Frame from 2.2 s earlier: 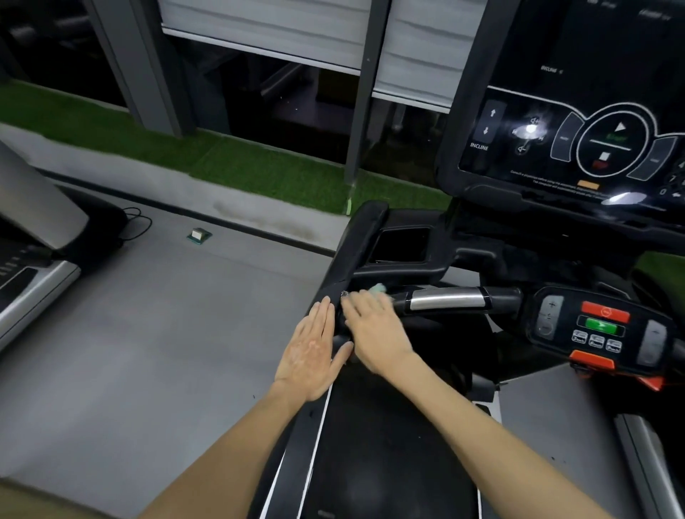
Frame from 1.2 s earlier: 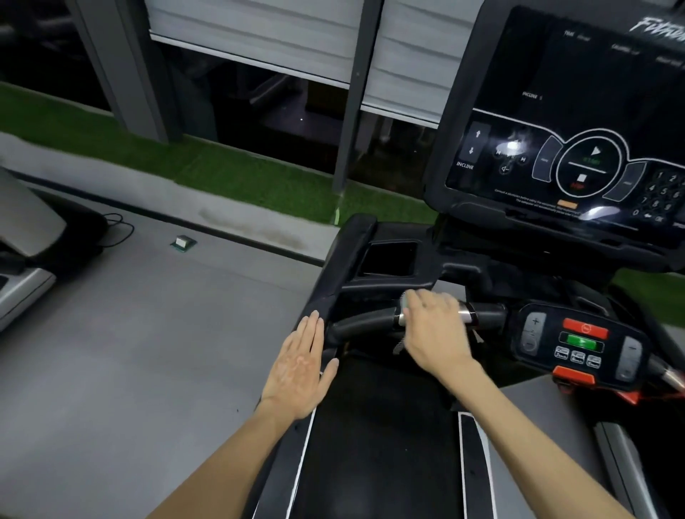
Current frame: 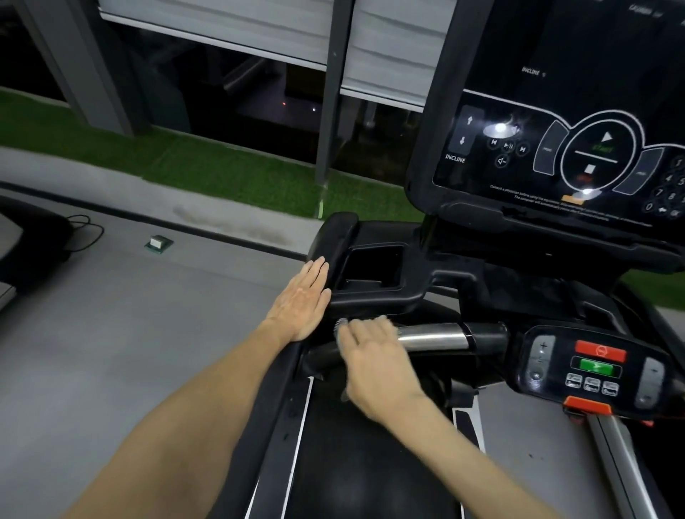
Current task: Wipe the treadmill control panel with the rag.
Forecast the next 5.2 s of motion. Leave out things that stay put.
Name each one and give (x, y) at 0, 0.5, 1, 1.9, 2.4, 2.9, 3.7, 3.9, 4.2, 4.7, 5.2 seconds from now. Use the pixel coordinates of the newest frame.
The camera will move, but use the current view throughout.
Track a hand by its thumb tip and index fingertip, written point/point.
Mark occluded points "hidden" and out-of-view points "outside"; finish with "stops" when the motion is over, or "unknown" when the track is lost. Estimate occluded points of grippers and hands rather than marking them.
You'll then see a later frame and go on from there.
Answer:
green cleaning rag: (344, 330) (354, 346) (387, 326) (344, 335) (328, 338) (326, 350) (332, 343) (326, 346) (421, 333) (540, 296) outside
left hand: (326, 286)/(322, 259) (326, 286)/(321, 260) (326, 288)/(322, 260) (325, 288)/(321, 261) (325, 287)/(322, 261) (325, 288)/(321, 262) (324, 288)/(321, 261) (324, 288)/(321, 262) (324, 288)/(320, 261) (345, 273)/(335, 243) outside
right hand: (356, 374)/(351, 332) (362, 336)/(365, 341) (410, 359)/(395, 326) (351, 384)/(334, 340) (316, 398)/(305, 353) (347, 394)/(329, 370) (340, 383)/(325, 372) (342, 387)/(327, 377) (452, 370)/(422, 351) (560, 308)/(525, 274) outside

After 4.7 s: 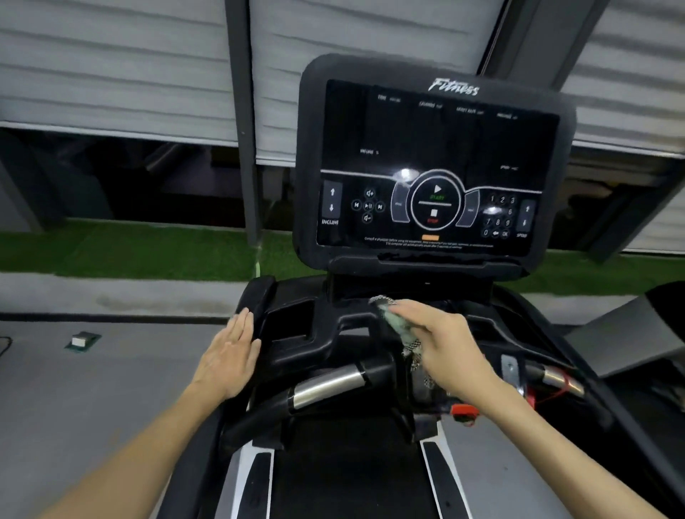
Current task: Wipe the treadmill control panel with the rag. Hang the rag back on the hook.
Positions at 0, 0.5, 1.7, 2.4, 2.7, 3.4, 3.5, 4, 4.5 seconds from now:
green cleaning rag: (400, 325) (536, 260) (615, 175) (602, 148) (551, 104) (509, 276) (513, 323) hidden hidden
left hand: (256, 336)/(244, 309) (513, 234)/(516, 242) (601, 86)/(615, 80) outside/(621, 50) outside/(545, 18) (526, 62)/(520, 70) (519, 107)/(508, 88) unknown
right hand: (418, 331)/(384, 310) (554, 260)/(530, 228) (626, 233)/(617, 187) (553, 277)/(519, 241) (561, 199)/(560, 205) (538, 22)/(517, 55) outside/(522, 53) unknown

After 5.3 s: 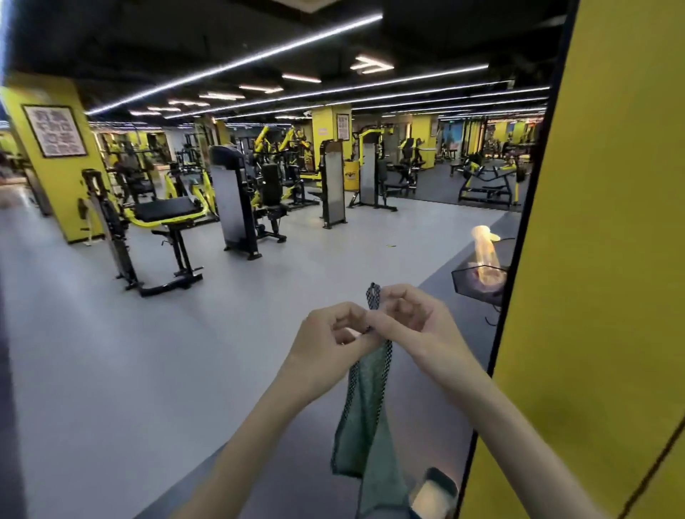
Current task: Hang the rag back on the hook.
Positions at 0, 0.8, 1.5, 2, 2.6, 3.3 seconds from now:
green cleaning rag: (368, 412) (267, 339) (319, 290) (375, 289) (434, 332) (453, 342)
left hand: (385, 332)/(377, 334) (264, 302)/(266, 302) (324, 261)/(327, 261) (395, 268)/(395, 270) (466, 310)/(463, 311) (490, 325)/(491, 329)
right hand: (366, 314)/(372, 308) (259, 302)/(266, 300) (323, 263)/(324, 263) (392, 266)/(391, 268) (466, 314)/(462, 316) (489, 329)/(481, 328)

